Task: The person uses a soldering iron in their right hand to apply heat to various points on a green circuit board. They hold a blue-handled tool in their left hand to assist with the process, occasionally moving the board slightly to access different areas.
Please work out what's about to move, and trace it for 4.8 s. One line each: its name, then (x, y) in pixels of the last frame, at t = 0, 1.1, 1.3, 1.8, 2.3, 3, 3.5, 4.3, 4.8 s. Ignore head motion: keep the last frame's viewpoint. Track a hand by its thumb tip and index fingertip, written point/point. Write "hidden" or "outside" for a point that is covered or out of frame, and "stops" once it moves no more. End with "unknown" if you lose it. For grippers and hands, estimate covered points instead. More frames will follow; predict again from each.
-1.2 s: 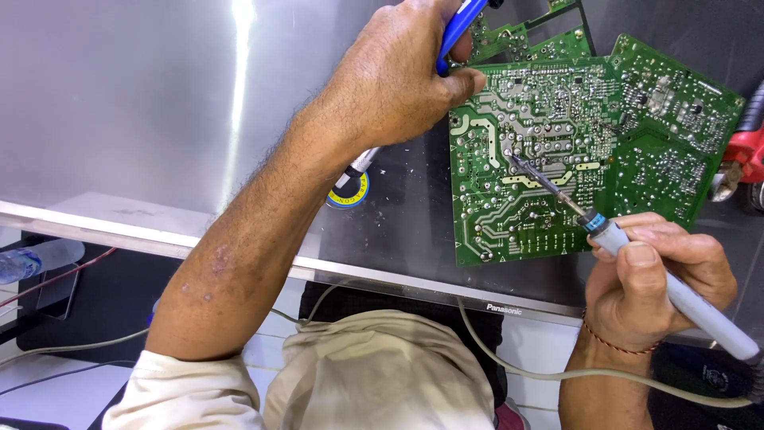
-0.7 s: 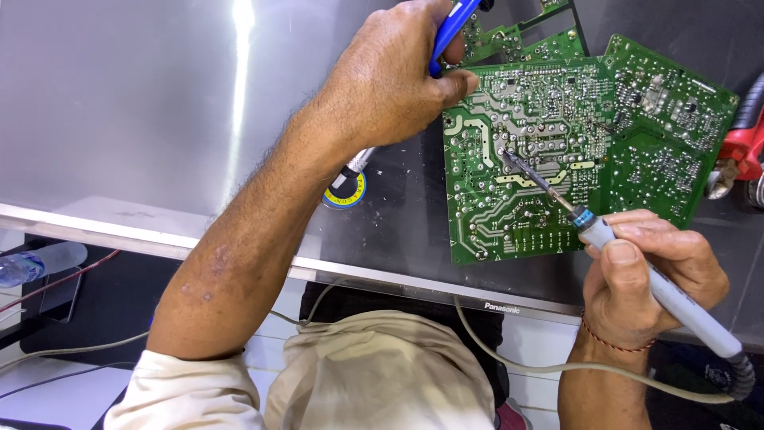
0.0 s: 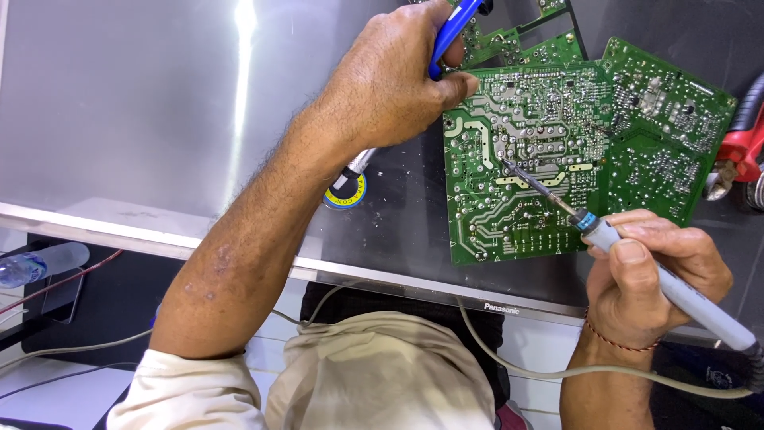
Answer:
grey-handled soldering iron: (612, 242) (613, 243) (614, 243) (616, 241) (615, 240) (618, 240) (617, 240) (573, 265) (543, 275)
right hand: (626, 241)/(634, 241) (624, 240)/(636, 241) (626, 241)/(637, 242) (627, 240)/(640, 241) (628, 237)/(636, 239) (630, 236)/(638, 236) (628, 236)/(635, 237) (577, 279)/(596, 273) (540, 284)/(557, 287)

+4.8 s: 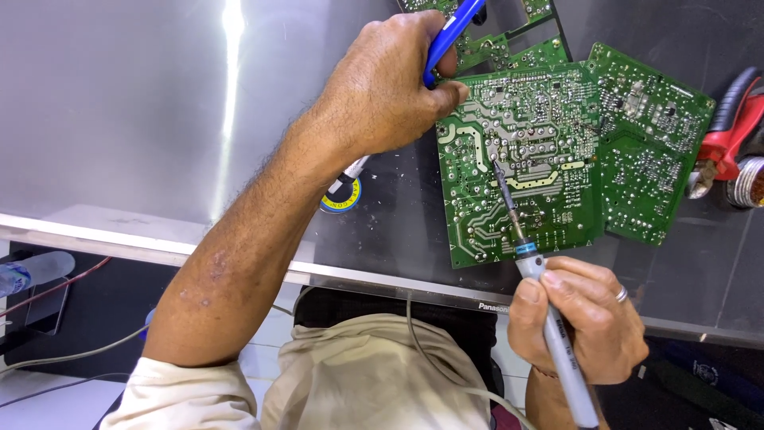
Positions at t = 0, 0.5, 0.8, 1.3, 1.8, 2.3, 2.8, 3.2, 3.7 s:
grey-handled soldering iron: (536, 275) (551, 273) (551, 271) (536, 274) (542, 271) (553, 270) (576, 261) (567, 263) (565, 263)
blue desoldering pump: (437, 50) (437, 50) (437, 51) (438, 50) (437, 51) (437, 52) (436, 51) (436, 51) (403, 11)
left hand: (460, 91)/(441, 76) (460, 92)/(442, 78) (460, 92)/(442, 77) (459, 93)/(442, 80) (459, 93)/(440, 78) (460, 93)/(441, 81) (459, 93)/(441, 79) (458, 93)/(441, 79) (459, 1)/(432, 35)
right hand: (533, 283)/(549, 286) (548, 286)/(569, 284) (550, 287)/(571, 284) (531, 283)/(548, 286) (539, 282)/(556, 281) (553, 285)/(573, 281) (585, 263)/(602, 266) (575, 274)/(593, 271) (570, 278)/(586, 272)

